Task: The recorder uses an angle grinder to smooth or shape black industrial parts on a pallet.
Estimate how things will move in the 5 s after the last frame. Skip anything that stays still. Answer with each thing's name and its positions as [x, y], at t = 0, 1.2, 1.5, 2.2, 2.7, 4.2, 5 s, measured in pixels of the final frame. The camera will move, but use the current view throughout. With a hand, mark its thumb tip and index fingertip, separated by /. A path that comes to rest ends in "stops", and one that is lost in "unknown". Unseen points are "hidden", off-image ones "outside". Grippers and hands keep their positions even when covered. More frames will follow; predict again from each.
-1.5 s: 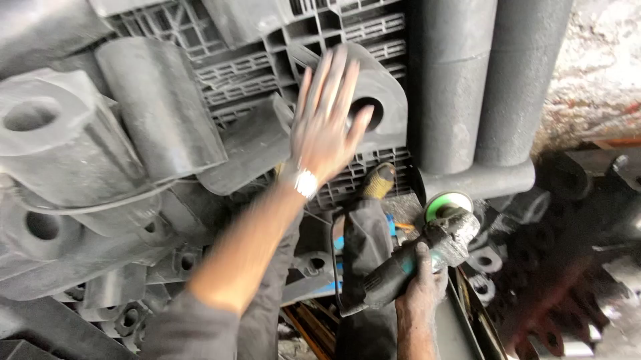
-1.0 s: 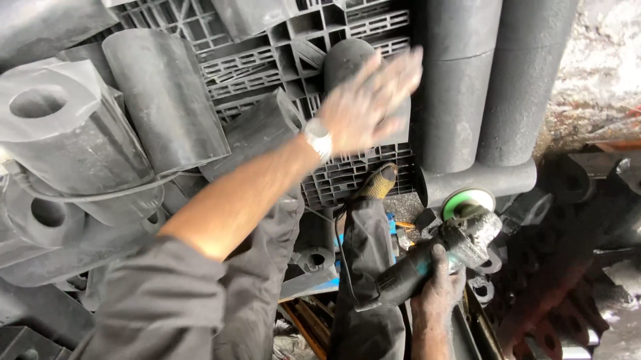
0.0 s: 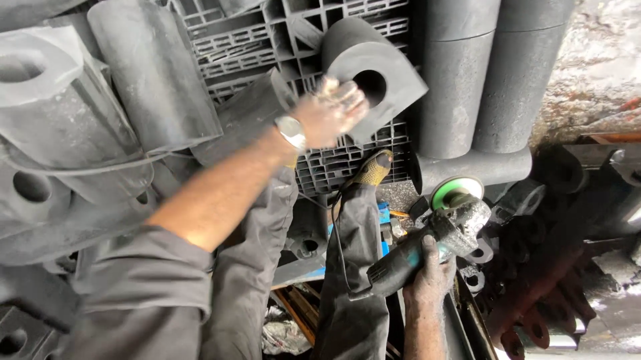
angle grinder with green disc: [433, 242] [413, 236] [411, 240] [405, 206] [379, 191] [357, 165] [345, 162]
left hand: [334, 125]/[361, 106] [379, 132]/[369, 80] [390, 141]/[399, 95] [353, 197]/[349, 160] [362, 229]/[362, 217] [345, 208]/[348, 201] [336, 206]/[335, 193]
right hand: [428, 239]/[429, 233] [407, 236]/[416, 229] [407, 238]/[414, 231] [381, 209]/[405, 203] [355, 202]/[374, 193] [330, 182]/[360, 167] [317, 177]/[337, 163]

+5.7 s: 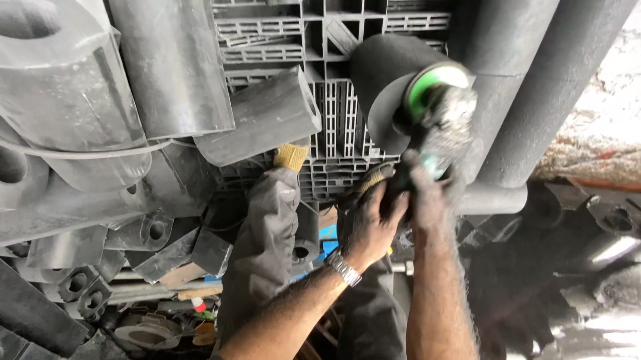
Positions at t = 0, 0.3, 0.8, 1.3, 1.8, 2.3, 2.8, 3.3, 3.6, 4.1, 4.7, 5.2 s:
angle grinder with green disc: [433, 150] [387, 171] [383, 169] [414, 150] [439, 152] [438, 184] [440, 174] [418, 169] [443, 154] [415, 159] [406, 161] [484, 245]
left hand: [404, 199]/[389, 182] [386, 226]/[366, 207] [388, 222]/[369, 202] [399, 205]/[382, 191] [405, 203]/[384, 184] [412, 225]/[395, 207] [411, 217]/[396, 200] [390, 216]/[379, 199] [410, 200]/[399, 187] [392, 208]/[383, 195] [387, 209]/[367, 192] [460, 121]/[454, 58]
right hand: [411, 166]/[406, 160] [368, 190]/[388, 166] [368, 192]/[393, 159] [398, 176]/[401, 160] [416, 161]/[445, 169] [420, 188]/[435, 185] [424, 181]/[433, 176] [400, 179]/[407, 168] [422, 162]/[423, 163] [396, 171]/[435, 161] [387, 175]/[409, 157] [483, 242]/[488, 234]

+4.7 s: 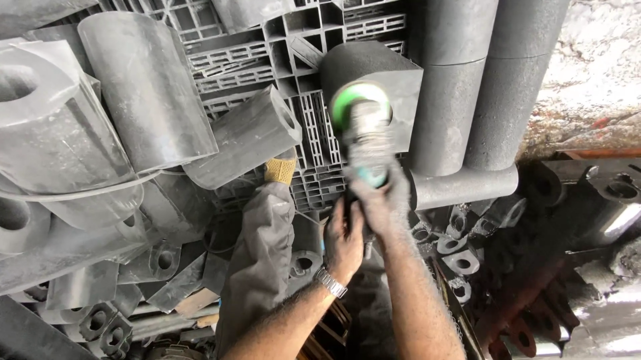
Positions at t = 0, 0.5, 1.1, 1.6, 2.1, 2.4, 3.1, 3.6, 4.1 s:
angle grinder with green disc: [368, 160] [454, 231] [411, 207] [404, 162] [393, 192] [355, 171] [404, 172] [360, 167] [395, 159]
left hand: [356, 208]/[341, 194] [406, 117]/[387, 61] [382, 248]/[375, 249] [377, 209]/[361, 192] [371, 233]/[359, 219] [351, 230]/[341, 211] [379, 220]/[360, 203] [361, 219]/[343, 199] [372, 215]/[357, 200]
right hand: [346, 175]/[369, 157] [452, 228]/[459, 221] [396, 211]/[408, 206] [379, 170]/[404, 163] [373, 198]/[389, 195] [330, 186]/[354, 163] [377, 183]/[396, 178] [339, 182]/[362, 158] [369, 171]/[389, 169]

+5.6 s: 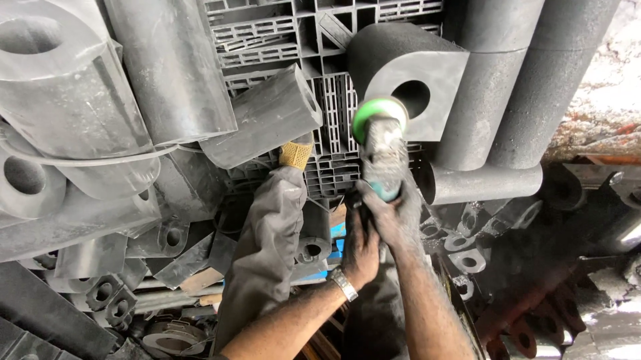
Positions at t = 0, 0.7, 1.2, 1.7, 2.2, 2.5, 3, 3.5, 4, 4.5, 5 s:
angle grinder with green disc: [383, 172] [388, 157] [393, 152] [427, 198] [461, 221] [465, 240] [461, 238] [452, 235] [462, 237] [456, 233] [457, 248]
left hand: [374, 222]/[360, 198] [371, 223]/[358, 199] [375, 209]/[357, 189] [396, 238]/[380, 220] [398, 216]/[382, 186] [433, 126]/[421, 72] [392, 197]/[405, 158] [366, 165]/[360, 124] [406, 176]/[411, 138] [429, 118]/[421, 59] [418, 164]/[410, 108]
right hand: [361, 185]/[382, 167] [364, 172]/[382, 156] [368, 165]/[384, 152] [405, 202]/[422, 197] [444, 220]/[455, 218] [459, 235]/[471, 228] [457, 243]/[466, 233] [444, 239]/[452, 231] [459, 238]/[466, 231] [447, 243]/[458, 234] [454, 250]/[448, 235]

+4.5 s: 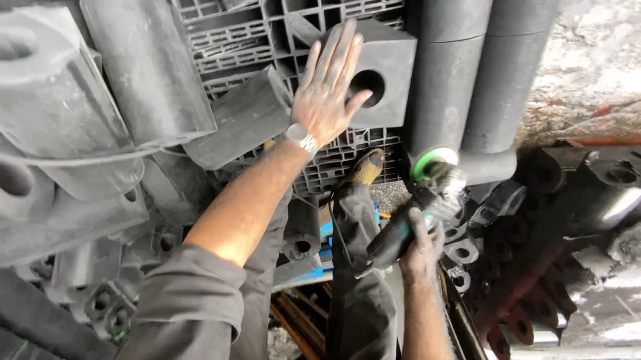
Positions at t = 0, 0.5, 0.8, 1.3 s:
angle grinder with green disc: [421, 212] [414, 223] [403, 215] [402, 205]
left hand: [369, 99]/[353, 44] [364, 143]/[350, 91] [353, 158]/[345, 117] [357, 148]/[344, 98]
right hand: [411, 221]/[425, 214] [407, 223]/[407, 212] [399, 215]/[399, 205] [395, 210]/[403, 198]

